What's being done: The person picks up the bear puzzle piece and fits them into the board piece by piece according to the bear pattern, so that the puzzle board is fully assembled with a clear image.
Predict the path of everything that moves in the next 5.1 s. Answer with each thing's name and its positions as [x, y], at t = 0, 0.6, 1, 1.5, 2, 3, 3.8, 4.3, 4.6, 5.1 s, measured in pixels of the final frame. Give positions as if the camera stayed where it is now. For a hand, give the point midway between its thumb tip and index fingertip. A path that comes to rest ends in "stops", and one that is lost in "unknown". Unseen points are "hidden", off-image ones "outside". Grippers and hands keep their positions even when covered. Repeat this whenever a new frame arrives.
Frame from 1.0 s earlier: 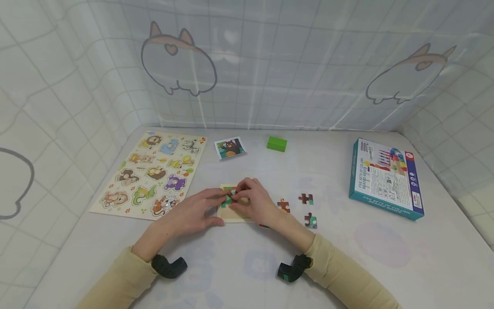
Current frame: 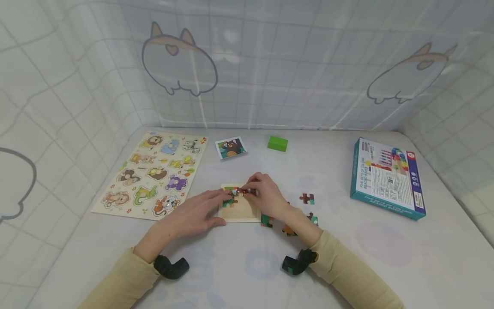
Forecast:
right hand: [236, 194] [236, 193] [236, 192] [261, 189] [280, 198] [281, 210] [280, 210] [279, 209] [280, 207] [275, 204]

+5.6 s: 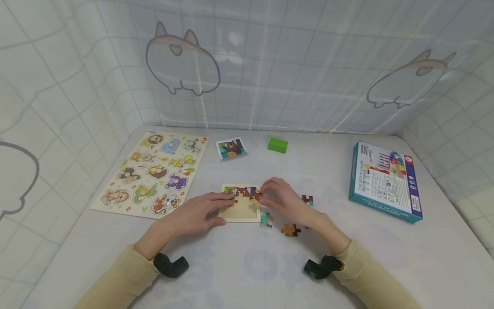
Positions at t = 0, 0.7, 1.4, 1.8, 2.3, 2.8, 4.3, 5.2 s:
brown and orange puzzle piece: [256, 198] [241, 199] stops
right hand: [253, 200] [237, 200] stops

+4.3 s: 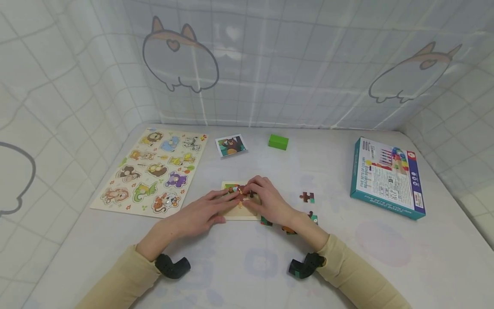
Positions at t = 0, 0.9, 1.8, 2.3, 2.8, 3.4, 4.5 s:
right hand: [236, 200] [236, 201] [236, 199] [234, 197] [234, 198] [237, 196] [309, 196]

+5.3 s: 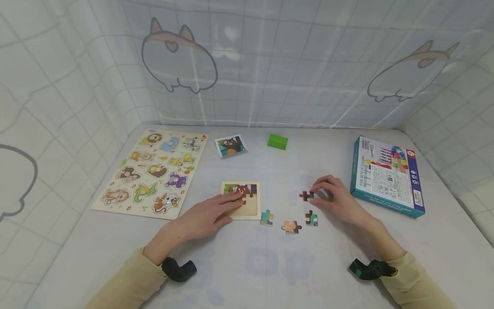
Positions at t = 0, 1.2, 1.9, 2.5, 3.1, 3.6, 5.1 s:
dark brown and teal puzzle piece: [307, 196] [301, 193] [262, 191] [252, 195] stops
right hand: [305, 199] [301, 196] [260, 194] [249, 198] [248, 201] [248, 203] [251, 199]

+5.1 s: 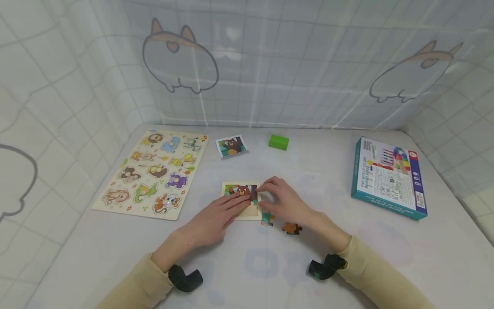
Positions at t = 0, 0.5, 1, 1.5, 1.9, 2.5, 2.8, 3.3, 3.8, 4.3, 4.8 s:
teal corner puzzle piece: [267, 218] [267, 218] [269, 215] [270, 214] [270, 213] [273, 206] [263, 203] [239, 202] [236, 203] stops
left hand: [235, 212] [237, 210] [237, 210] [237, 210] [236, 211] [220, 212] [220, 210] [224, 207] [224, 209] [223, 213] [224, 213]
right hand: [252, 200] [268, 216] [267, 220] [267, 218] [266, 218] [270, 212] [260, 208] [235, 206] stops

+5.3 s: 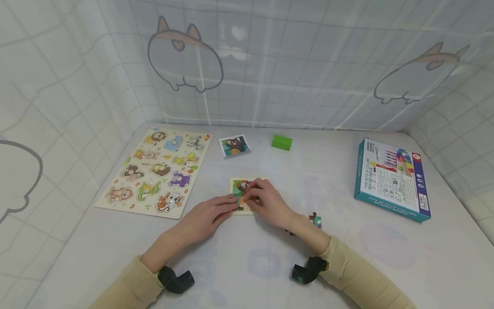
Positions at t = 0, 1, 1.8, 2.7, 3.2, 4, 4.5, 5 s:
orange bear belly puzzle piece: [294, 229] [294, 229] [294, 228] [291, 224] [291, 223] [262, 204] [250, 201] [249, 201]
right hand: [239, 204] [281, 206] [291, 229] [288, 227] [289, 227] [260, 208] [248, 206] [247, 207]

